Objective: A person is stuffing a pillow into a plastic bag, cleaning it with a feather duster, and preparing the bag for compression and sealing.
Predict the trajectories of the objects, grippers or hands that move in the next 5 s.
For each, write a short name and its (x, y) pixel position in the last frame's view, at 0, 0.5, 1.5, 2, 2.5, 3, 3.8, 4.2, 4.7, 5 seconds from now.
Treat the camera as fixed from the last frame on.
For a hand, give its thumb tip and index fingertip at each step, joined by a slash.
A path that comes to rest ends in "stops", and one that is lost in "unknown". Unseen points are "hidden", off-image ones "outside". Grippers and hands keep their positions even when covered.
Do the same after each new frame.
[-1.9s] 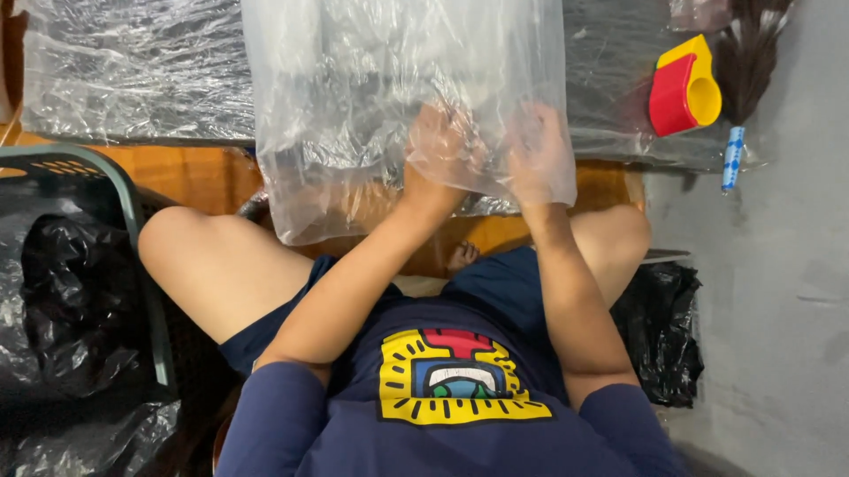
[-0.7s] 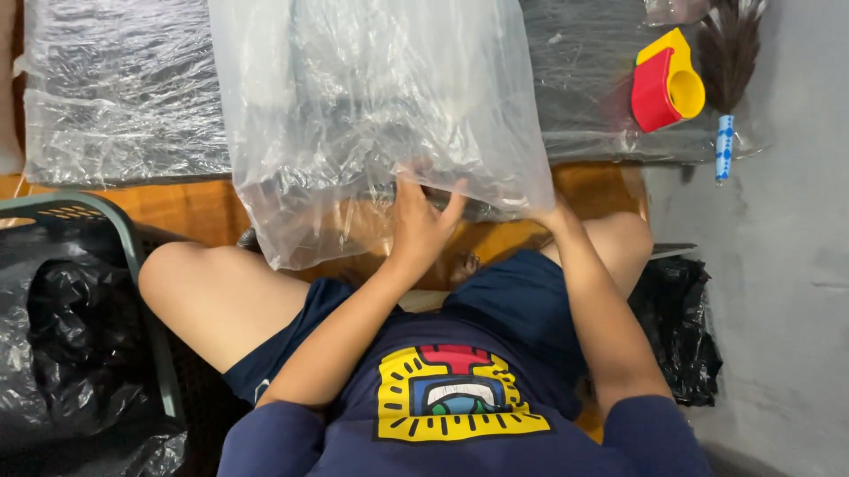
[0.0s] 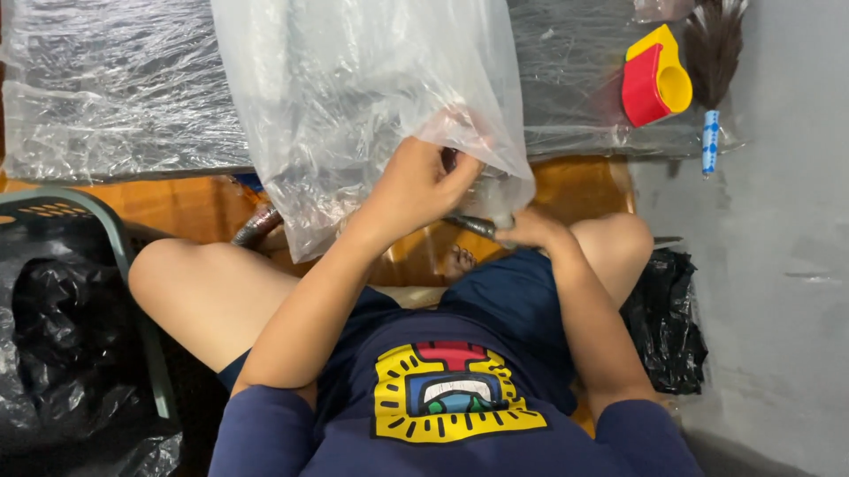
clear plastic bag with white pillow: (377, 109) (366, 118) (367, 111) (366, 105) (363, 101) (367, 103) (366, 99) (357, 104) (348, 106) (347, 111)
vacuum hose with gray nozzle: (499, 223) (486, 249) (467, 231) (466, 222) (466, 214) (454, 215) (455, 220) (448, 214) (439, 222) (416, 227)
left hand: (476, 150)/(476, 158) (468, 158)/(466, 153) (444, 168)/(434, 148) (458, 173)/(447, 164) (460, 189)/(430, 166) (466, 208)/(438, 172) (450, 205)/(444, 180) (439, 168)/(438, 160) (447, 170)/(446, 161) (445, 173)/(433, 161)
right hand: (490, 237)/(507, 222) (492, 280)/(490, 250) (477, 194)/(489, 154) (469, 165)/(478, 153) (462, 156)/(490, 131) (446, 159)/(470, 146) (475, 180)/(453, 167) (473, 174)/(469, 154) (439, 141)/(427, 117) (443, 169)/(429, 136)

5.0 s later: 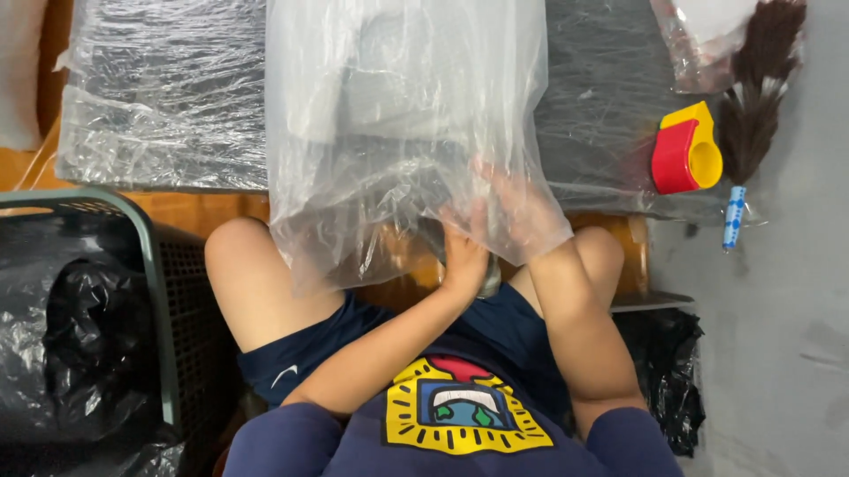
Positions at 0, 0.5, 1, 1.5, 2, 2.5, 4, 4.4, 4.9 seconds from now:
clear plastic bag with white pillow: (407, 133) (421, 133) (421, 122) (423, 121) (410, 126) (418, 123) (406, 134) (408, 137) (414, 132)
vacuum hose with gray nozzle: (487, 260) (485, 268) (482, 268) (480, 262) (481, 253) (482, 242) (484, 253) (482, 254) (486, 261)
left hand: (489, 205)/(476, 191) (495, 202)/(486, 191) (490, 213)/(464, 199) (474, 224)/(484, 190) (454, 232)/(458, 215) (352, 177)/(249, 141) (489, 180)/(480, 201) (487, 192)/(481, 227) (484, 203)/(473, 255)
right hand: (487, 201)/(482, 169) (486, 195)/(483, 165) (479, 209)/(464, 179) (495, 193)/(463, 172) (491, 148)/(462, 169) (465, 176)/(465, 169) (484, 180)/(484, 172) (487, 244)/(491, 219) (578, 174)/(531, 187)

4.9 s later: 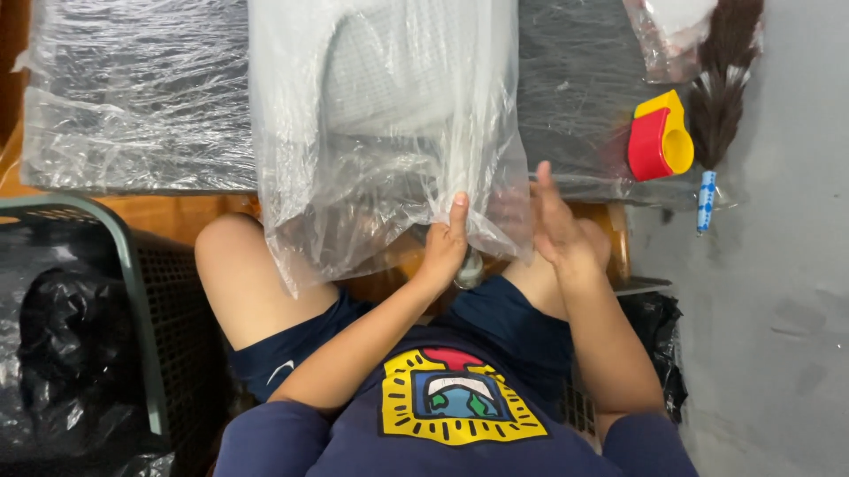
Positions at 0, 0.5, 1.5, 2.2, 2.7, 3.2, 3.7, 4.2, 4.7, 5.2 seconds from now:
clear plastic bag with white pillow: (387, 133) (382, 132) (383, 129) (389, 109) (391, 102) (396, 100) (394, 99) (398, 93) (397, 93) (387, 86)
vacuum hose with gray nozzle: (467, 257) (466, 257) (461, 253) (452, 249) (451, 249) (443, 252) (437, 255) (437, 251) (430, 259) (420, 277)
left hand: (461, 200)/(454, 252) (465, 208)/(472, 238) (427, 227)/(433, 210) (375, 184)/(341, 184) (409, 166)/(376, 159) (412, 186)/(373, 173) (407, 221)/(400, 204) (407, 223)/(397, 220) (426, 224)/(398, 214) (429, 240)/(405, 203)
right hand: (551, 167)/(507, 182) (440, 198)/(441, 176) (435, 168)/(437, 178) (425, 181)/(434, 168) (412, 199)/(430, 172) (410, 186)/(426, 168) (375, 196)/(405, 181) (360, 200)/(383, 182) (383, 179)/(389, 189) (378, 178)/(381, 192)

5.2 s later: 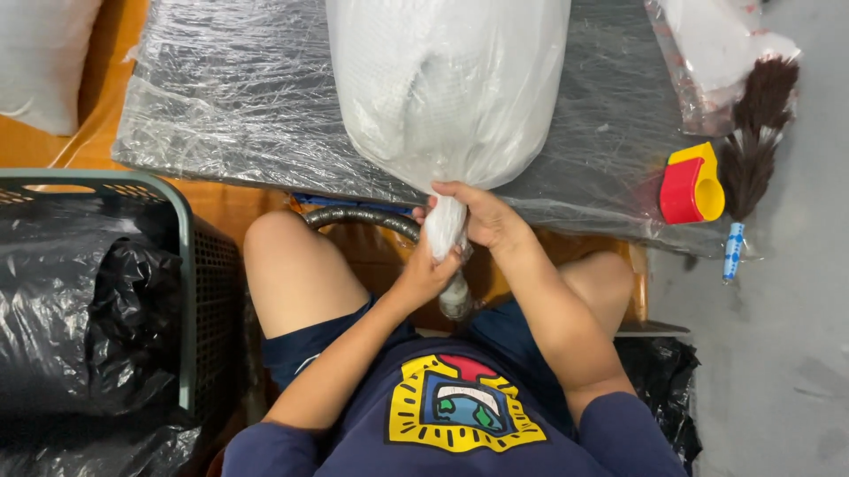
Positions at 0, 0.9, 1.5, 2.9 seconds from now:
clear plastic bag with white pillow: (446, 103) (449, 87) (449, 87) (453, 130)
vacuum hose with gray nozzle: (454, 284) (449, 281) (444, 284) (471, 217)
left hand: (465, 250)/(445, 213) (464, 253)/(440, 238) (457, 265)/(456, 251) outside
right hand: (427, 185)/(427, 199) (425, 187)/(434, 201) (428, 180)/(439, 198) (471, 123)/(471, 124)

